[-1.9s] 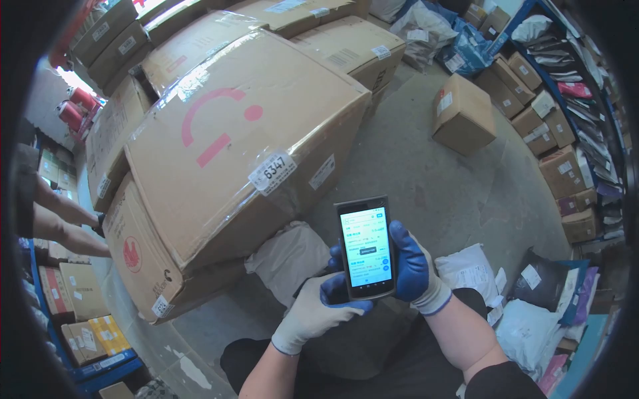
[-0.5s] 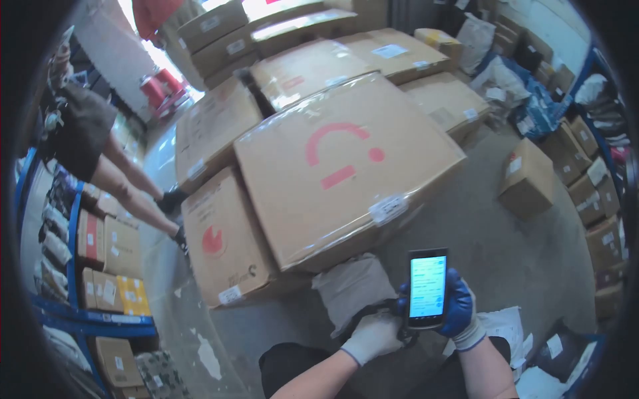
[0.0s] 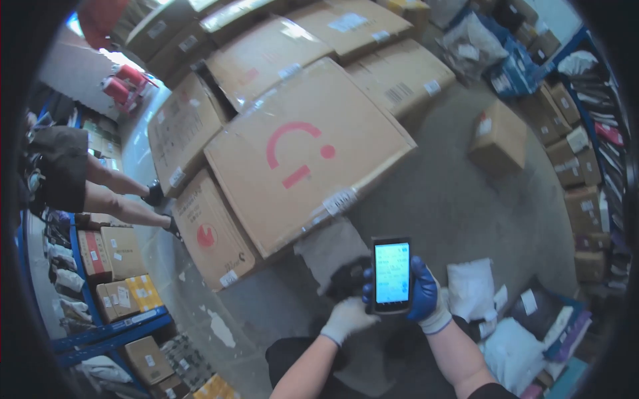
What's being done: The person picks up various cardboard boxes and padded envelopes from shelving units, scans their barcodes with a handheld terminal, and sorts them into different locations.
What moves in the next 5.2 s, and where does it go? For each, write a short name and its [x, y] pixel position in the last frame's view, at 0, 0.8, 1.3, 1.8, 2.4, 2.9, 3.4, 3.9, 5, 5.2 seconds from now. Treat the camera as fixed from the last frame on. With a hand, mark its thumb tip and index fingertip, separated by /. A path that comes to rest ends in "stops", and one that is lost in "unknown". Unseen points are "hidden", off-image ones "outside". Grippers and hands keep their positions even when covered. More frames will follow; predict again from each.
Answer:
handheld barcode terminal: [391, 274] [298, 62] [327, 6] [318, 25] [300, 26] outside hidden hidden hidden hidden
large cardboard box labeled 4409: [265, 58] [265, 58] [265, 58] [262, 53] [258, 51] outside hidden hidden hidden hidden
left hand: [376, 318]/[369, 314] [311, 298]/[306, 301] [227, 74]/[211, 95] [238, 78]/[209, 90] [230, 79]/[211, 97] outside/[154, 13] unknown
right hand: [417, 258]/[374, 259] [366, 7]/[264, 60] [319, 1]/[324, 10] [314, 17]/[310, 29] [296, 28]/[305, 24] outside unknown

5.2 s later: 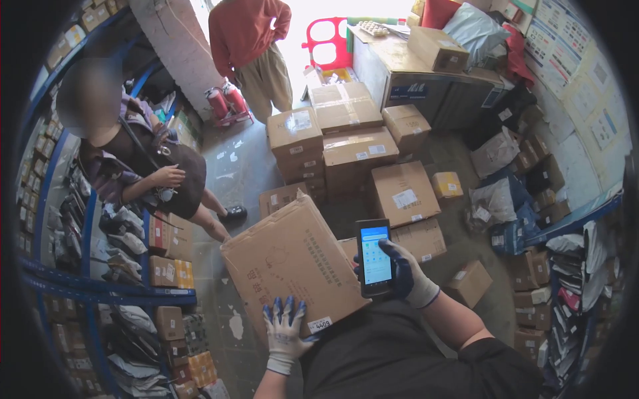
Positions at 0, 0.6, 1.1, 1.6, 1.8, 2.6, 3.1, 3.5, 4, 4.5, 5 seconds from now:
handheld barcode terminal: [375, 257] [347, 297] [347, 309] [353, 292] [358, 281] [357, 254] [329, 259] [313, 290] [313, 317] [258, 353] [160, 309]
large cardboard box labeled 4409: [293, 269] [273, 240] [285, 238] [280, 238] [272, 235] [259, 228] [262, 229] [264, 226] [254, 224] [255, 214] [255, 214]
left hand: [319, 335]/[301, 300] [272, 249]/[259, 224] [269, 213]/[255, 195] [248, 208]/[238, 205] [230, 201]/[217, 199] [207, 185]/[192, 180] [207, 191]/[194, 188] [216, 197]/[205, 189] [228, 238]/[219, 224] [230, 356]/[229, 355] [187, 332]/[188, 330]
right hand: [380, 240]/[364, 247] [359, 276]/[332, 293] [350, 293]/[332, 308] [362, 270]/[335, 287] [371, 256]/[340, 274] [374, 235]/[343, 248] [346, 244]/[319, 254] [331, 278]/[307, 277] [339, 312]/[308, 299] [285, 354]/[249, 332] [169, 304]/[154, 293]

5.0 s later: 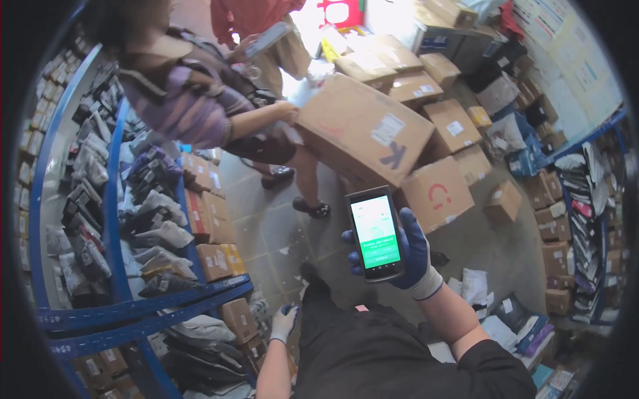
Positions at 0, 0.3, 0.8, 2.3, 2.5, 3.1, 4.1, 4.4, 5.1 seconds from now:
handheld barcode terminal: [376, 234] [253, 211] [175, 202] [166, 180] [165, 179] [172, 184] [184, 187] stops
left hand: [296, 308]/[290, 308] [255, 301]/[252, 304] [212, 265]/[212, 268] [160, 226]/[152, 221] [163, 220]/[153, 213] [161, 225]/[159, 224] [164, 214]/[158, 212] stops
right hand: [407, 207]/[355, 216] [273, 181]/[233, 200] [180, 173]/[167, 200] [172, 164]/[158, 181] [170, 163]/[159, 181] [175, 165]/[167, 186] [188, 170]/[180, 189] stops

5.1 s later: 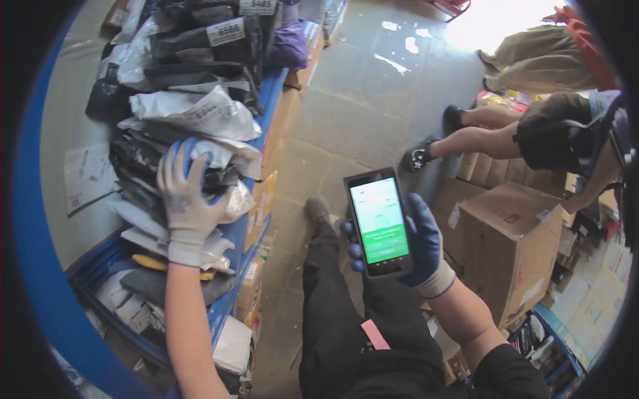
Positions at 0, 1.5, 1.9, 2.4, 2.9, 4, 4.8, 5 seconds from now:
handheld barcode terminal: [379, 223] [363, 215] [364, 208] [369, 207] [372, 208] [364, 236] [359, 302] [381, 300]
left hand: [229, 183]/[209, 158] [234, 180]/[211, 156] [234, 179]/[210, 157] [234, 179]/[211, 155] [235, 176]/[210, 158] [219, 202]/[163, 191] [219, 205]/[186, 174] [207, 197]/[195, 168]
right hand: [417, 192]/[354, 202] [392, 190]/[343, 200] [392, 183]/[344, 193] [395, 184]/[349, 193] [398, 183]/[350, 194] [390, 206]/[340, 221] [380, 285]/[342, 284] [397, 291]/[375, 291]

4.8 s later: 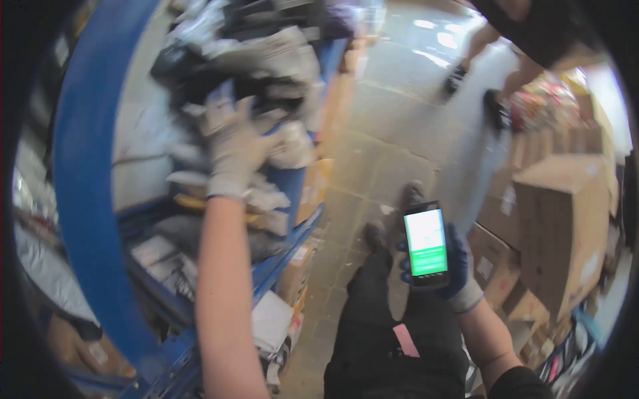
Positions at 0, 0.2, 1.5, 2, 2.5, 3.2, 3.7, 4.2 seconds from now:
handheld barcode terminal: [426, 244] [444, 267] [442, 257] [431, 267] [441, 259] [455, 253] [469, 258] [419, 336]
left hand: [281, 130]/[253, 103] [269, 131]/[260, 103] [266, 121]/[241, 85] [238, 116]/[239, 78] [235, 114]/[236, 106] [227, 114]/[229, 97] [253, 133]/[243, 110] [332, 332]/[314, 320]
right hand: [449, 219]/[407, 225] [461, 254]/[437, 256] [459, 239]/[435, 242] [445, 249]/[421, 252] [454, 239]/[431, 245] [480, 237]/[438, 238] [488, 255]/[450, 251] [437, 303]/[381, 328]

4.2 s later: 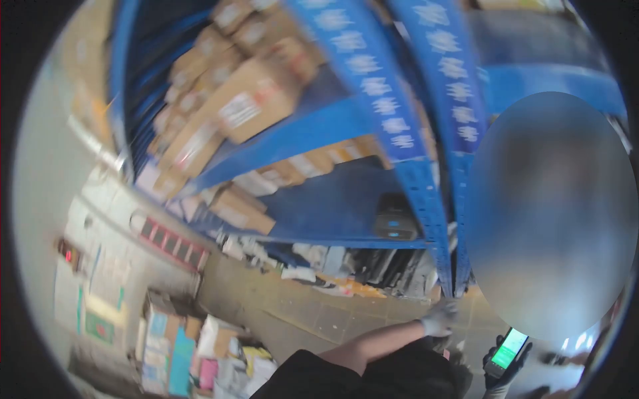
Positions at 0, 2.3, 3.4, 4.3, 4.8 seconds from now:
handheld barcode terminal: [507, 351] hidden [556, 281] [562, 268] [559, 270]

